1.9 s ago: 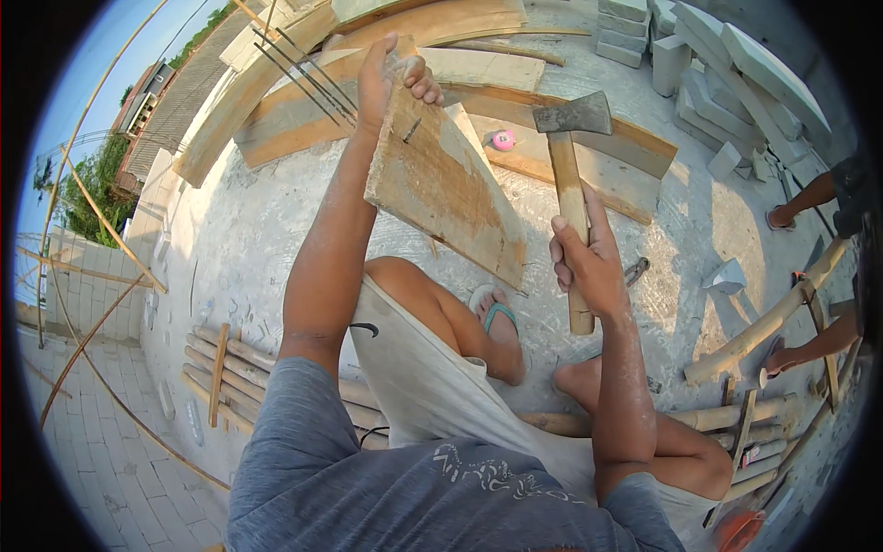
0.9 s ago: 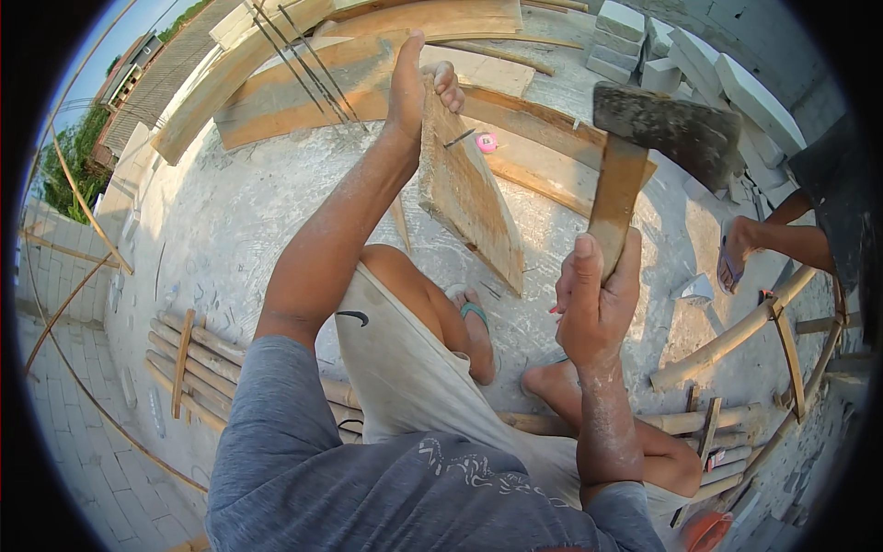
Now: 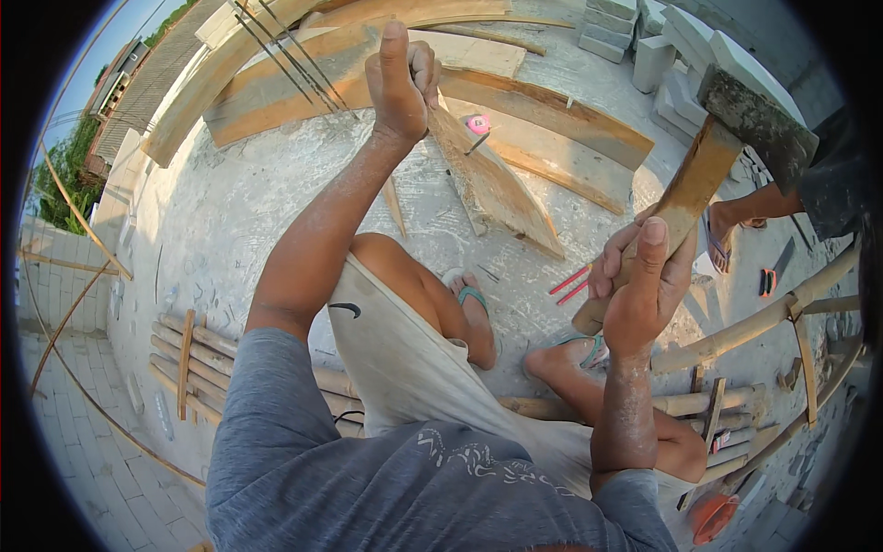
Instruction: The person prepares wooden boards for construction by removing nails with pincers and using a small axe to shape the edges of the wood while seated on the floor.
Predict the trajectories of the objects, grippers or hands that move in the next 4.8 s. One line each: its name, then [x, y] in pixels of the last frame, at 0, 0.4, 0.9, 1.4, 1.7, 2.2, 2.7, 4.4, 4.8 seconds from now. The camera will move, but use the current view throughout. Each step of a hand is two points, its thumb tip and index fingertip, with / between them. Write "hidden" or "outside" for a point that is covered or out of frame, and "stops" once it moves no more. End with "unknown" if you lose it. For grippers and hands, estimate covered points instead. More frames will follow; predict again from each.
short wide wooden board: [490, 186] [482, 173] [497, 174] [492, 176] [475, 165] [550, 167] [559, 191] [576, 314] [569, 183]
small axe with wooden handle: [693, 186] [681, 181] [488, 206] [582, 170] [560, 268] [538, 320] stops
black mobile phone: hidden hidden hidden [657, 503] [657, 503] [657, 503] [631, 486] hidden hidden
left hand: [386, 24]/[408, 87] [373, 21]/[397, 82] [379, 27]/[399, 86] [364, 23]/[387, 66] [334, 13]/[363, 48] [518, 50]/[523, 36] [542, 76]/[513, 66] [662, 197]/[647, 150] [582, 95]/[573, 72]
right hand: [656, 221]/[633, 227] [615, 214]/[606, 218] [514, 246]/[529, 236] [525, 191]/[537, 185] [532, 259]/[544, 255] [740, 330]/[746, 322] [621, 471]/[634, 473] unknown

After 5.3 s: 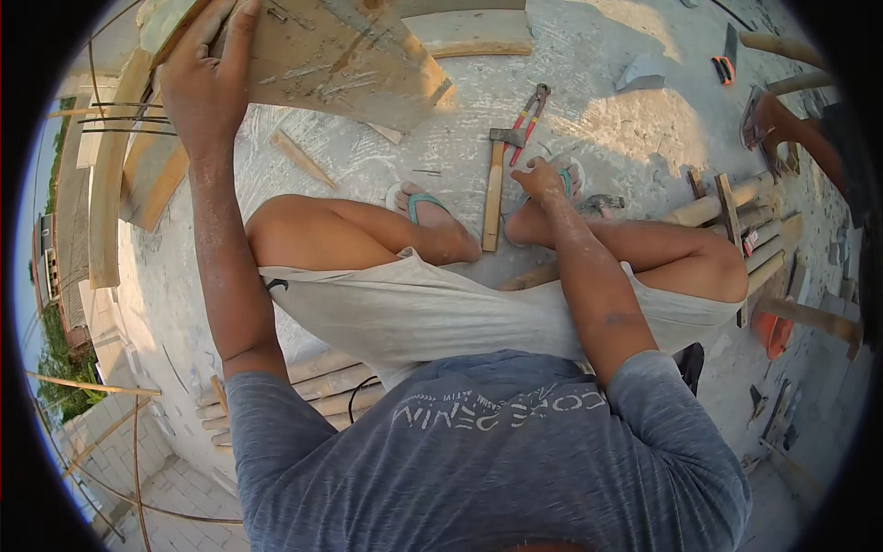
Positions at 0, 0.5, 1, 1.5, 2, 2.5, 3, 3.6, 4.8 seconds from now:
short wide wooden board: [338, 58] [336, 22] [341, 13] [346, 17] [345, 14] [364, 19] [358, 9] [378, 5] [338, 7]
red-handled pincers: [527, 121] [529, 120] [552, 73] [435, 158] [455, 40] [436, 22] [420, 29] [438, 29] [400, 31]
left hand: [254, 1]/outside outside outside outside outside outside outside outside outside
right hand: [511, 166]/[527, 157] [513, 129]/[542, 119] [559, 68]/[561, 64] [491, 144]/[462, 148] [523, 132]/[504, 64] [526, 115]/[502, 38] [439, 79]/[433, 69] [454, 75]/[446, 61] [428, 74]/[417, 59]

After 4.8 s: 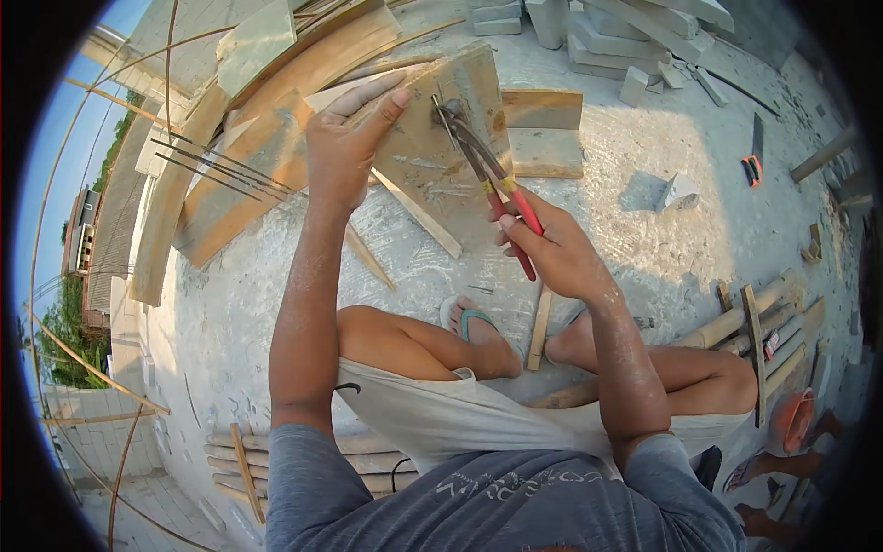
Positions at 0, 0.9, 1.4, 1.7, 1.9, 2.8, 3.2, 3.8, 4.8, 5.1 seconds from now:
short wide wooden board: [435, 138] [386, 155] [406, 210] [455, 307] [439, 320] [434, 326] [354, 251] [586, 189] [448, 160] [438, 161]
small axe with wooden handle: [541, 320] [541, 320] [543, 306] [548, 303] [546, 276] [526, 239] [540, 265] [540, 274] stops
red-handled pincers: [490, 179] [514, 279] [590, 219] [590, 219] [590, 219] [590, 219] [590, 219] [590, 219] [601, 216] [598, 219]
left hand: [407, 92]/[400, 77] [293, 115]/[308, 120] [320, 186]/[306, 144] [375, 328]/[373, 285] [394, 375]/[396, 334] [405, 392]/[407, 349] [247, 280]/[250, 280] [341, 263]/[318, 226] [434, 167]/[415, 154] [431, 172]/[414, 161]
right hand: [505, 216]/[494, 195] [511, 293]/[514, 274] [525, 312]/[546, 286] [540, 296]/[558, 280] [533, 260]/[541, 254] [539, 237]/[550, 241] [528, 245]/[537, 242] [664, 180]/[641, 147] [584, 226]/[612, 226] [579, 235]/[605, 221]

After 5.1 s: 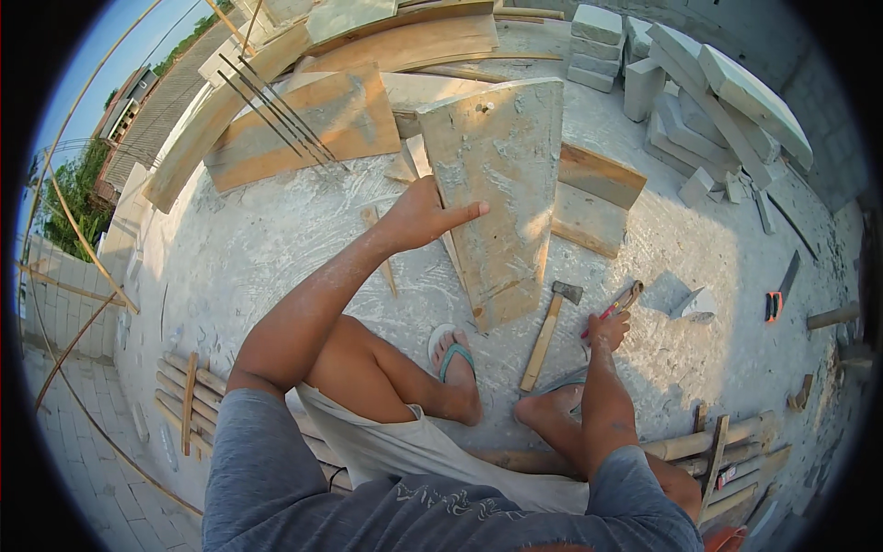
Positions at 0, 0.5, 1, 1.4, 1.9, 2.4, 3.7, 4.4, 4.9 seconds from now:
short wide wooden board: [497, 200] [518, 228] [560, 287] [593, 304] [604, 329] [578, 330] [600, 268] [555, 271] [497, 310]
red-handled pincers: [617, 306] [640, 308] [656, 342] [663, 394] [666, 425] [627, 416] [623, 335] [555, 306] [573, 357]
left hand: [486, 209]/[473, 190] [522, 208]/[513, 191] [559, 273]/[547, 251] [571, 306]/[574, 274] [562, 337]/[606, 293] [532, 321]/[575, 279] [543, 248]/[522, 231] [508, 250]/[489, 233] [485, 260]/[465, 237]
right hand: [593, 315]/[622, 312] [636, 307]/[627, 302] [661, 433]/[659, 351] [649, 477]/[663, 403] [638, 504]/[663, 433] [615, 480]/[601, 463] [623, 351]/[615, 315] [532, 320]/[550, 290] [567, 391]/[574, 362]

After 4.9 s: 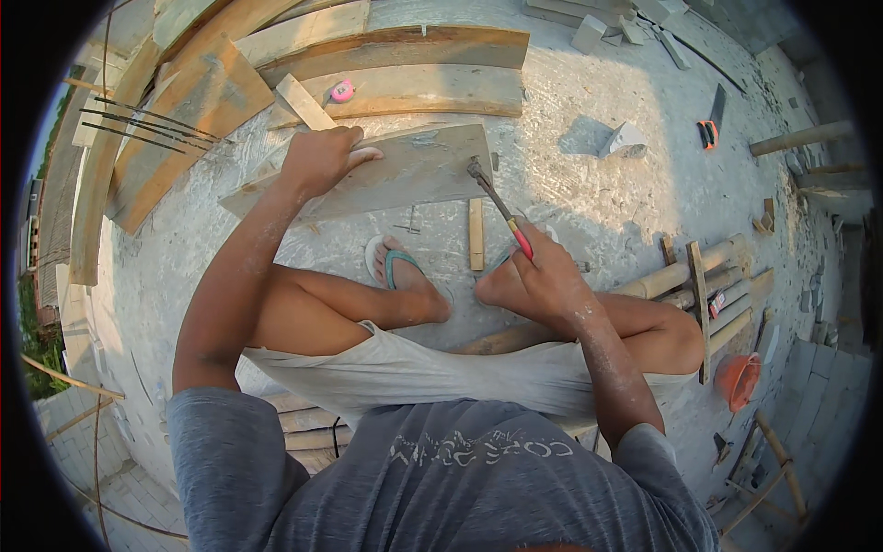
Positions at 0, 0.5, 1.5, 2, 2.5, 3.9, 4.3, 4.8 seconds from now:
short wide wooden board: [379, 172] [352, 202] [323, 214] [291, 248] [297, 231] stops
red-handled pincers: [502, 210] [451, 221] [494, 236] [545, 159] hidden [549, 170] stops
pink tape measure: [341, 91] [341, 91] [341, 91] [341, 91] [341, 91] [309, 121] [257, 188] [279, 217]
long pale wooden plank: [400, 92] [400, 92] [400, 92] [400, 92] [400, 92] [378, 163] [359, 162] [369, 152]
long wooden plank with orange edge: [397, 51] [397, 51] [397, 51] [397, 51] [397, 51] [382, 101] [375, 103] [374, 96]
left hand: [377, 152]/[350, 141] [385, 183]/[370, 161] [369, 194]/[351, 170] [272, 232]/[264, 255] [324, 189]/[309, 192] [316, 133]/[300, 126] [258, 192]/[255, 205] [332, 128]/[353, 133]
right hand: [511, 247]/[507, 216] [445, 229]/[444, 228] [495, 253]/[489, 233] [538, 188]/[553, 163] [461, 81]/[488, 55] [487, 196]/[482, 211] [484, 196]/[479, 212] [518, 204]/[509, 224]

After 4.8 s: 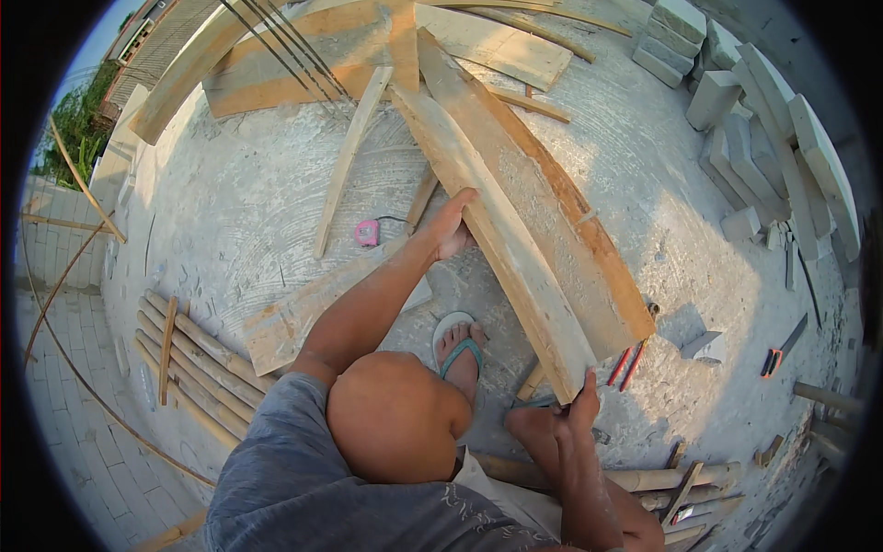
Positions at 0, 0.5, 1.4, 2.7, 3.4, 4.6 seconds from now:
small axe with wooden handle: [533, 381] [533, 381] [533, 381] [586, 351] [731, 289] [615, 199]
long pale wooden plank: [499, 241] [502, 256] [498, 182] [483, 241] [517, 256] [496, 229]
long wooden plank with orange edge: [545, 200] [540, 232] [559, 189] [536, 251] [553, 257] [544, 171]
left hand: [475, 186]/[490, 196] [503, 220]/[505, 223] [497, 119]/[492, 128] [489, 252]/[486, 240] [520, 254]/[506, 237] [485, 238]/[491, 222]
right hand: [592, 363]/[573, 375] [579, 395]/[558, 399] [526, 338]/[509, 339] [563, 378]/[573, 368] [631, 321]/[627, 328] [591, 260]/[588, 270]

